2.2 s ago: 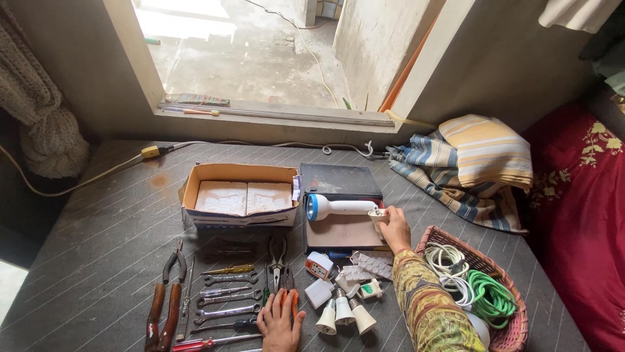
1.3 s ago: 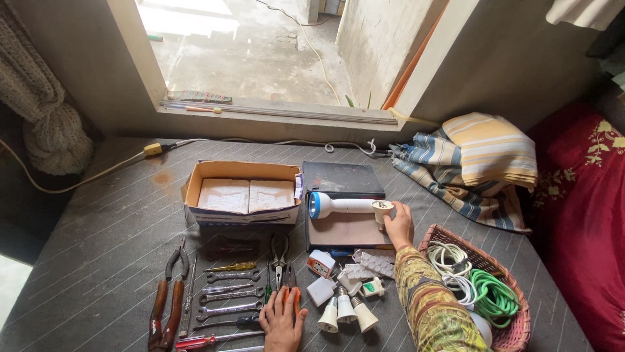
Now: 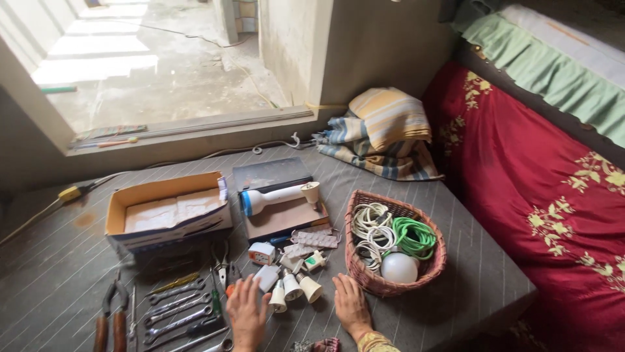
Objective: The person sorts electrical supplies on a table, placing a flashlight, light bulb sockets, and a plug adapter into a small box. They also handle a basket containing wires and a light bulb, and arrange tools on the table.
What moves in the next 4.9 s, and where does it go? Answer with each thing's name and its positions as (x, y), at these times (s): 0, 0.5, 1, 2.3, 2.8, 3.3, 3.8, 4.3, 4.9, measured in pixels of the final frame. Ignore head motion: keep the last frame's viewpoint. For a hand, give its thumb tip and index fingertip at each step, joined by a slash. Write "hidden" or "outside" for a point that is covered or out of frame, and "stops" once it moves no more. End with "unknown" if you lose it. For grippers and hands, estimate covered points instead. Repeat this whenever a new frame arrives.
left hand: (271, 295)/(260, 277) (409, 249)/(416, 230) (393, 250)/(402, 230) (389, 231)/(371, 214) (420, 230)/(423, 211) (417, 231)/(413, 208) (236, 296)/(219, 278) (273, 337)/(255, 287) (270, 344)/(250, 277)
right hand: (337, 292)/(336, 277) (341, 295)/(345, 277) (339, 295)/(345, 286) (341, 296)/(346, 285) (340, 314)/(345, 298) (336, 322)/(346, 300) (344, 289)/(343, 273) (322, 268)/(320, 256) (320, 249)/(318, 241)

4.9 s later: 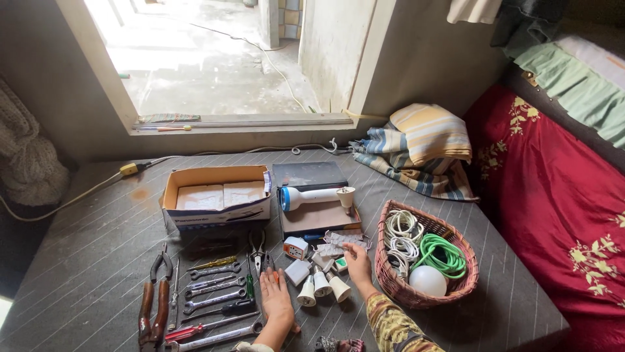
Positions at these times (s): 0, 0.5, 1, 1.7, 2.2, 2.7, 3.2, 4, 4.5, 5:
white and orange plug adapter: (296, 247) (295, 246) (289, 244) (292, 216) (293, 214) (294, 214) (294, 212) (297, 215) stops
left hand: (290, 334)/(277, 268) (292, 331)/(279, 269) (288, 305)/(280, 268) (287, 289)/(282, 268) stops
right hand: (346, 252)/(344, 244) (301, 253)/(304, 240) (295, 245)/(300, 234) (287, 221)/(298, 225) (291, 218)/(299, 223) (298, 215)/(303, 211) (298, 211)/(301, 211) (301, 218)/(305, 210) (304, 226)/(306, 210) (298, 221)/(306, 205)

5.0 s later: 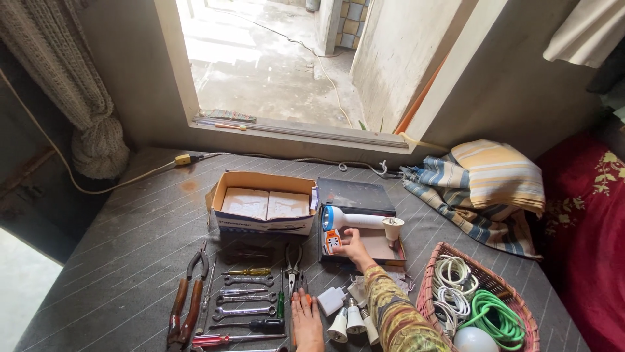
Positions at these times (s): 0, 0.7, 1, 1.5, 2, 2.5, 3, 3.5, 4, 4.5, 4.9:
cream light bulb socket: (393, 229) (393, 229) (393, 229) (393, 229) (393, 229) (393, 229) (393, 229) (371, 246) (390, 234) stops
left hand: (314, 320)/(312, 296) (313, 322)/(311, 297) (312, 322)/(311, 296) (312, 323)/(310, 297) (313, 322)/(310, 297) (313, 322)/(311, 297) (312, 323)/(310, 298) (312, 324)/(310, 297) (312, 317)/(308, 296) (310, 322)/(309, 294) outside/(310, 291)
right hand: (333, 248)/(344, 232) (333, 255)/(335, 239) (337, 243)/(343, 236) (346, 254)/(349, 246) (335, 251)/(338, 236) (328, 245)/(345, 246) (358, 240)/(357, 238) (365, 245)/(374, 237) (402, 228)/(399, 230) (404, 223)/(407, 223) (396, 281)/(396, 272)

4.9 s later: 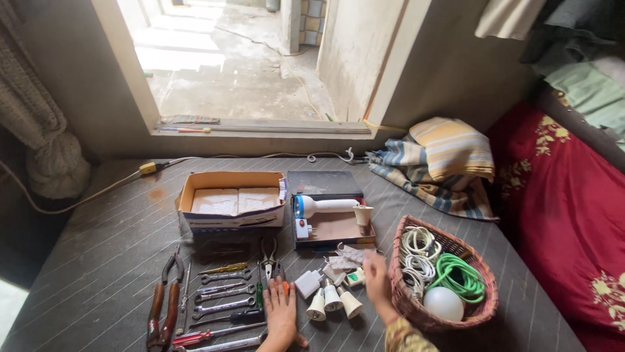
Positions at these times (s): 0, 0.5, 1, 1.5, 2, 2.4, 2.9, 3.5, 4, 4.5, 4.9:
large white phone charger: (308, 284) (304, 283) (306, 282) (323, 237) (344, 223) (347, 226) (347, 225) (340, 218) (345, 215) (352, 212) (347, 214)
left hand: (302, 348)/(287, 281) (301, 298)/(291, 271) (307, 294)/(297, 280) (331, 240)/(316, 231) (351, 227)/(335, 224) (350, 237)/(340, 216) (346, 236)/(346, 214) (341, 225)/(340, 211) (350, 221)/(345, 208) (360, 212)/(354, 205) (347, 208)/(348, 205)
right hand: (367, 260)/(367, 251) (365, 309)/(366, 294) stops

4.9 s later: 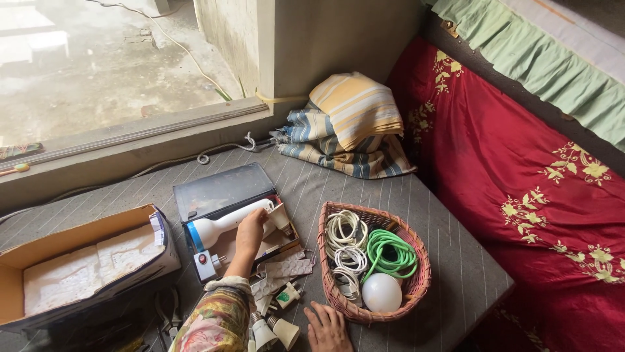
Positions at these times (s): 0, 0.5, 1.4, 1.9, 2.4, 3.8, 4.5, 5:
small white charger plug: (261, 296) (261, 296) (261, 296) (261, 296) (247, 314) (254, 251) (267, 245) (267, 245)
left hand: (264, 217)/(265, 213) (258, 237)/(252, 226) (233, 344)/(223, 315) (235, 324)/(228, 310) (235, 325)/(229, 312) (240, 323)/(233, 311) stops
right hand: (310, 326)/(307, 308) (309, 326)/(308, 308) (309, 329)/(305, 311) (260, 310)/(264, 300) (246, 321)/(248, 303) (260, 250)/(252, 254) (286, 223)/(276, 220) (281, 221)/(277, 220)

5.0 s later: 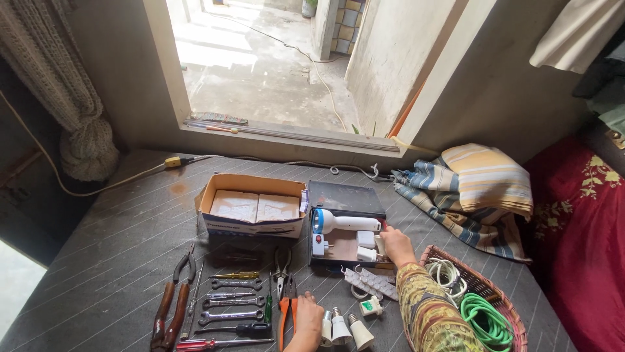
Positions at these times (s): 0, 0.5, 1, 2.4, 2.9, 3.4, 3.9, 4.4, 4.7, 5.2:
right hand: (385, 240)/(381, 238) (365, 257)/(363, 245) (365, 248)/(360, 246) (363, 244)/(357, 239) (360, 254)/(357, 255) (363, 248)/(358, 251) (363, 259)/(355, 253) (383, 230)/(384, 224) (379, 241)/(383, 236) (380, 254)/(381, 256)

